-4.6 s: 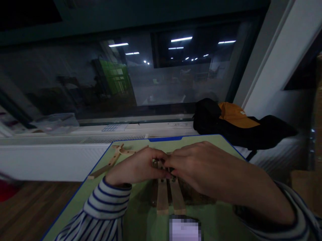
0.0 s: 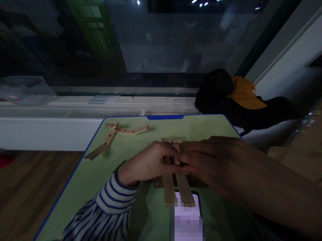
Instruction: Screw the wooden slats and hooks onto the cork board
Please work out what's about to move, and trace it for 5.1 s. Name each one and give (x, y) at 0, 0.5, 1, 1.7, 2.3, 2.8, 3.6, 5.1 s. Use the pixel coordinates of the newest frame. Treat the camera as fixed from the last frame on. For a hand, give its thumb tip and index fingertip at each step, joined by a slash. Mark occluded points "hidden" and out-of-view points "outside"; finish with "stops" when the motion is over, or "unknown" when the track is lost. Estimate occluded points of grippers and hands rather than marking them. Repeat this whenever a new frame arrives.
left hand: (187, 171)/(190, 167) (185, 169)/(183, 170) (182, 168)/(183, 171) (182, 166)/(181, 173) (184, 169)/(179, 174) (181, 166)/(182, 175) (181, 167)/(185, 172) (182, 166)/(179, 172)
right hand: (194, 169)/(180, 164) (197, 165)/(175, 161) (193, 163)/(177, 160) (190, 169)/(178, 164) (188, 171)/(175, 165) (190, 167)/(180, 164) (193, 166)/(181, 161) (188, 168)/(173, 159)

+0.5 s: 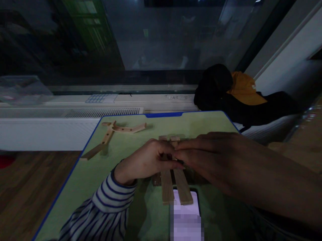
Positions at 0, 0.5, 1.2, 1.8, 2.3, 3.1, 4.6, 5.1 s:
right hand: (194, 162)/(172, 159) (191, 160)/(174, 158) (187, 167)/(175, 162) (186, 169)/(172, 163) (188, 165)/(177, 162) (191, 163)/(179, 159) (186, 166)/(170, 157) (189, 165)/(179, 158)

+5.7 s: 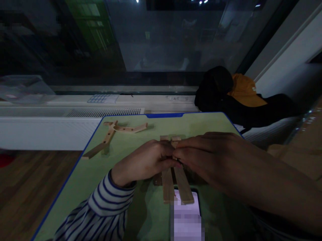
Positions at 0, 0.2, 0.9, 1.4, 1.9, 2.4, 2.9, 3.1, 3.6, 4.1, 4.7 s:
left hand: (180, 163)/(182, 167) (179, 164)/(183, 170) (181, 164)/(181, 167) (181, 166)/(181, 166) (180, 164)/(182, 169) (182, 165)/(181, 166) (180, 166)/(188, 170) (181, 169)/(182, 167) (179, 166)/(185, 171) (182, 168)/(181, 168) (180, 166)/(182, 168)
right hand: (188, 165)/(175, 161) (188, 165)/(176, 160) (189, 165)/(176, 161) (188, 164)/(178, 158) (191, 164)/(183, 162) (189, 165)/(181, 160) (194, 164)/(181, 158) (191, 165)/(183, 163) (191, 165)/(175, 163) (189, 166)/(172, 155) (188, 164)/(175, 157)

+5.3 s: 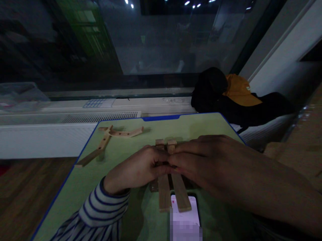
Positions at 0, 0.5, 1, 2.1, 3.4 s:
left hand: (176, 169)/(176, 176) (176, 170)/(172, 173) (176, 170)/(183, 181) (178, 172)/(176, 171) (178, 171)/(180, 173)
right hand: (180, 170)/(175, 169) (181, 169)/(175, 166) (185, 171)/(179, 172) (184, 167)/(176, 162) (184, 171)/(171, 167)

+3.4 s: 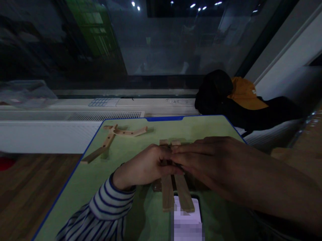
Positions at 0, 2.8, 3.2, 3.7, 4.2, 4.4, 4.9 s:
small black screw-driving tool: (177, 165) hidden (178, 164) (183, 160) (180, 167) (184, 165) (182, 160)
left hand: (182, 172)/(183, 174) (180, 169)/(181, 177) (184, 171)/(183, 172) (185, 172)/(181, 172) (186, 176)/(185, 171) (187, 173)/(187, 174) (183, 170)/(184, 167)

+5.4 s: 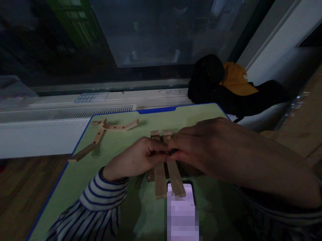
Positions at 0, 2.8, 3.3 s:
left hand: (172, 160)/(179, 163) (164, 137)/(165, 132) (164, 138)/(165, 133)

